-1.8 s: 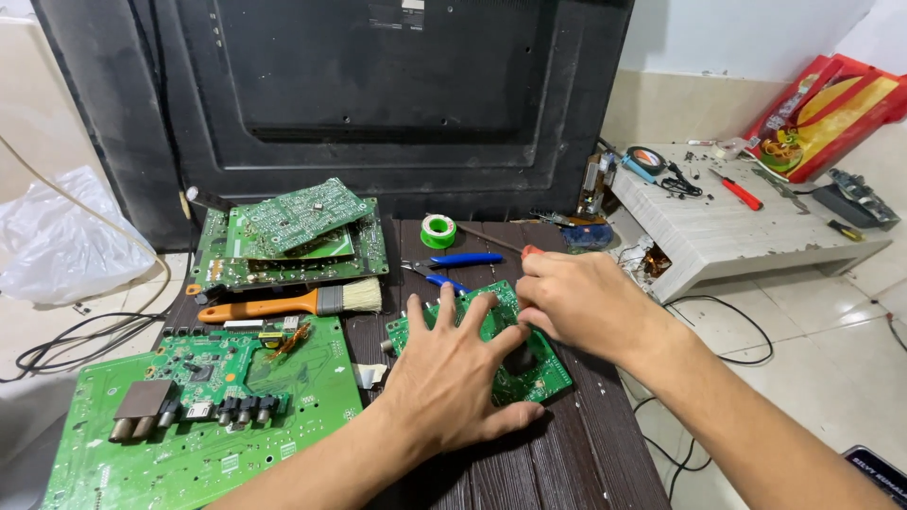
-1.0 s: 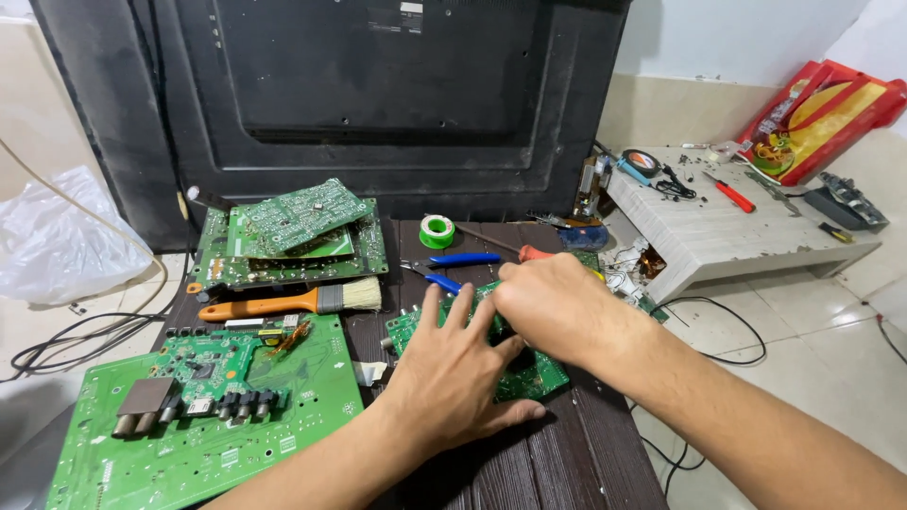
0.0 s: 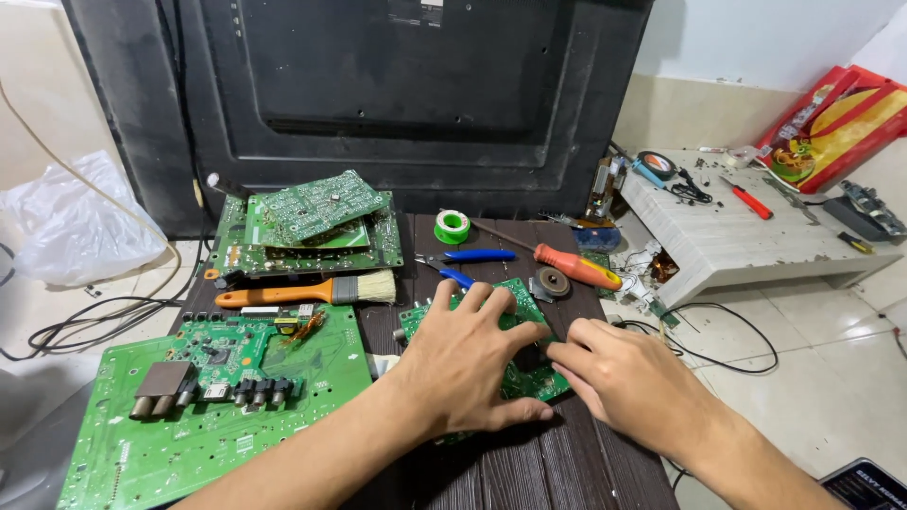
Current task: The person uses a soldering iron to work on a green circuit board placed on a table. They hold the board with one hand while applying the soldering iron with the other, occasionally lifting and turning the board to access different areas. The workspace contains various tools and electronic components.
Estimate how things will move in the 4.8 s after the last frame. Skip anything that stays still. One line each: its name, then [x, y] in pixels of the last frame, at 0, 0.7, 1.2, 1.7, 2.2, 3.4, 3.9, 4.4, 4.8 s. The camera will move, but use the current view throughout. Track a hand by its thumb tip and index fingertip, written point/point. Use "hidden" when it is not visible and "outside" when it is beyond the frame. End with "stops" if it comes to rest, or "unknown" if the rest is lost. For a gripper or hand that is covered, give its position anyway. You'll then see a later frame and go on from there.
left hand: [554, 417]/[544, 330] [550, 415]/[540, 328] [549, 413]/[531, 327] [548, 412]/[532, 331] [546, 412]/[523, 330] [551, 409]/[539, 331] [551, 409]/[538, 330] [552, 408]/[537, 330] [568, 420]/[531, 278]
right hand: [565, 370]/[556, 358] [589, 376]/[559, 353] [585, 374]/[564, 350] [583, 374]/[548, 335] [581, 367]/[550, 334] [598, 385]/[577, 372] [590, 411]/[573, 395] [579, 418]/[568, 403] [579, 417]/[567, 401]

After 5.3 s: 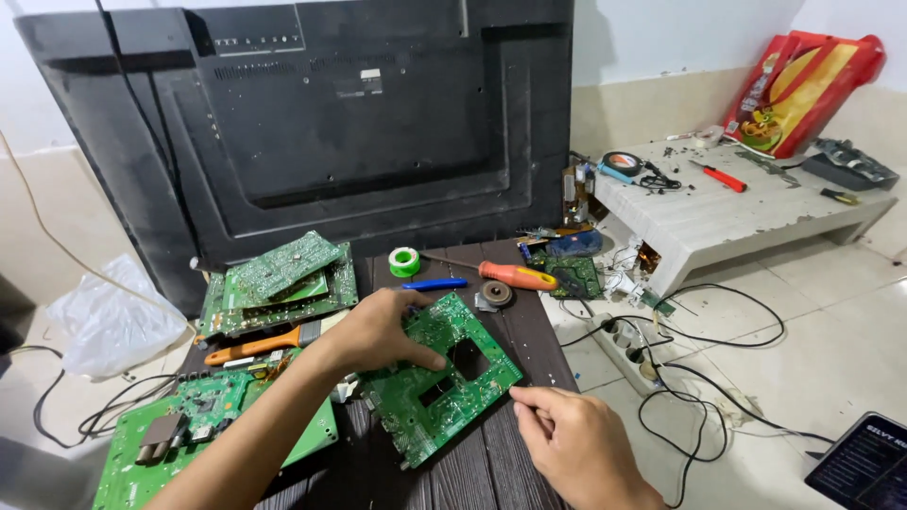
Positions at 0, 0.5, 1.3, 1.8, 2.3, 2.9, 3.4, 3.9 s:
green circuit board with cutouts: [439, 377] [420, 371] [412, 367] [400, 352] [402, 353] [408, 352] [438, 346] [395, 420]
left hand: [444, 369]/[431, 302] [409, 322]/[401, 290] [365, 343]/[359, 323] [344, 342]/[331, 322] [345, 345]/[330, 326] [351, 348]/[338, 326] [339, 344]/[310, 292] [370, 354]/[376, 347]
right hand: [521, 409]/[509, 394] [517, 400]/[505, 378] [483, 360]/[475, 336] [478, 370]/[468, 355] [479, 370]/[479, 374] [478, 378]/[480, 371] [502, 331]/[510, 333] [438, 352]/[450, 358]

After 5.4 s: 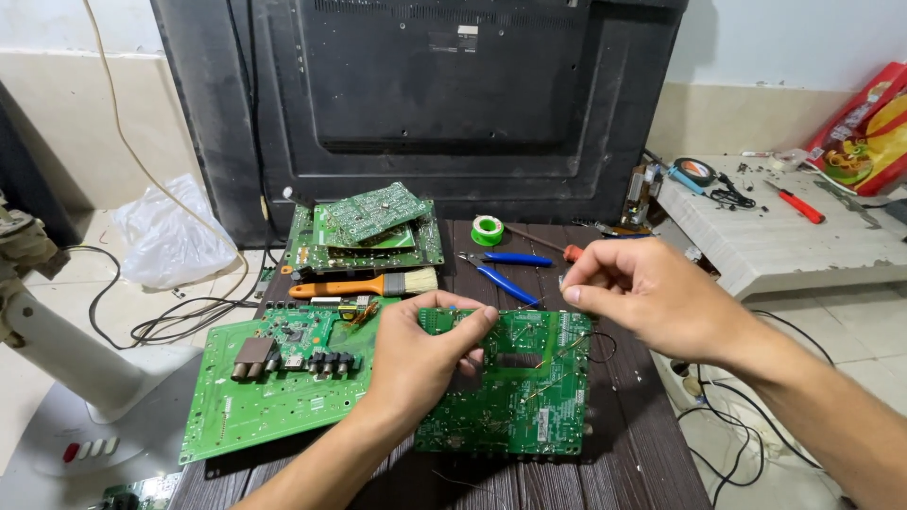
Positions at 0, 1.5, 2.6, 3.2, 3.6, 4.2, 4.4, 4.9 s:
green circuit board with cutouts: [506, 382] [511, 394] [493, 403] [496, 397] [498, 398] [511, 398] [514, 395] [519, 383]
left hand: [494, 309]/[489, 317] [509, 321]/[496, 329] [489, 315]/[492, 324] [495, 321]/[496, 325] [504, 330]/[498, 330] [514, 342]/[504, 343] [513, 343]/[505, 344] [520, 360]/[508, 357]
right hand: [566, 293]/[569, 307] [517, 314]/[523, 307] [497, 338]/[504, 335] [522, 346]/[514, 330] [531, 356]/[522, 337] [568, 362]/[545, 337] [582, 363]/[557, 336] [594, 377]/[583, 347]

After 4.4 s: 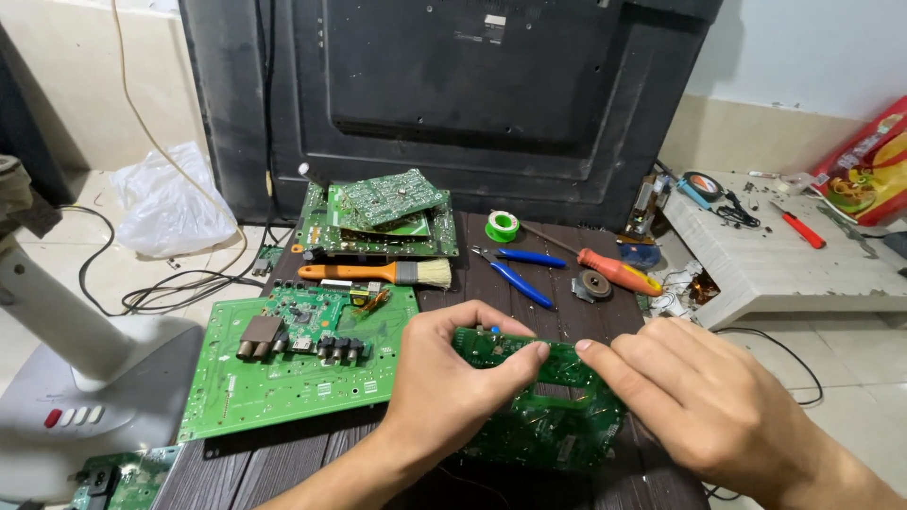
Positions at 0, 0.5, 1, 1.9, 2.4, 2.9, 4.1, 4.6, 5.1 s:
green circuit board with cutouts: [540, 399] [548, 388] [551, 392] [560, 390] [575, 365] [575, 394] [550, 381] stops
orange-handled soldering iron: hidden hidden hidden hidden outside [699, 491] [678, 448] [826, 436] [836, 450]
short piece of solder wire: [481, 486] [481, 486] [481, 486] [481, 486] [481, 486] hidden hidden [505, 509] [572, 479]
left hand: [541, 346]/[532, 346] [551, 364]/[538, 360] [559, 371]/[537, 359] [557, 365]/[533, 358] [633, 344]/[616, 310] [662, 415]/[642, 401] outside [472, 487]/[463, 482] [527, 423]/[508, 425]
right hand: [617, 372]/[591, 343] [628, 388]/[619, 356] [624, 386]/[625, 360] [621, 413]/[657, 359] [713, 456]/[727, 385] outside [699, 462]/[684, 459] [876, 456]/[829, 430] outside/[845, 434]

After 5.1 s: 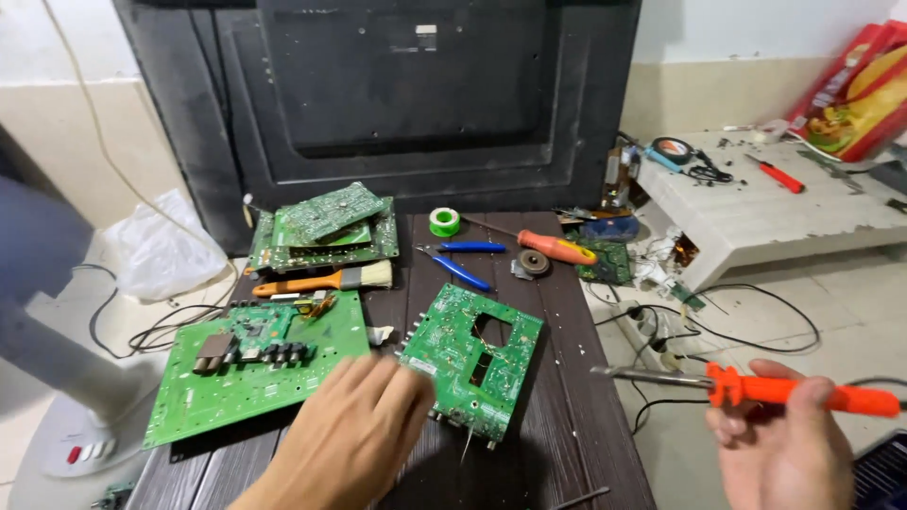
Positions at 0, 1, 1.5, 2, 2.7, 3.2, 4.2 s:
orange-handled soldering iron: [740, 387] [680, 373] [664, 371] [654, 369] [645, 367] stops
short piece of solder wire: [468, 441] [469, 357] [470, 324] [468, 325] [465, 328] stops
left hand: [433, 397]/[417, 401] [478, 340]/[469, 341] [486, 331]/[460, 353] [485, 335]/[474, 347] stops
right hand: [823, 377]/[757, 371] [729, 361]/[698, 370] [706, 358]/[679, 366] [690, 355]/[666, 362] [682, 351]/[661, 361] stops

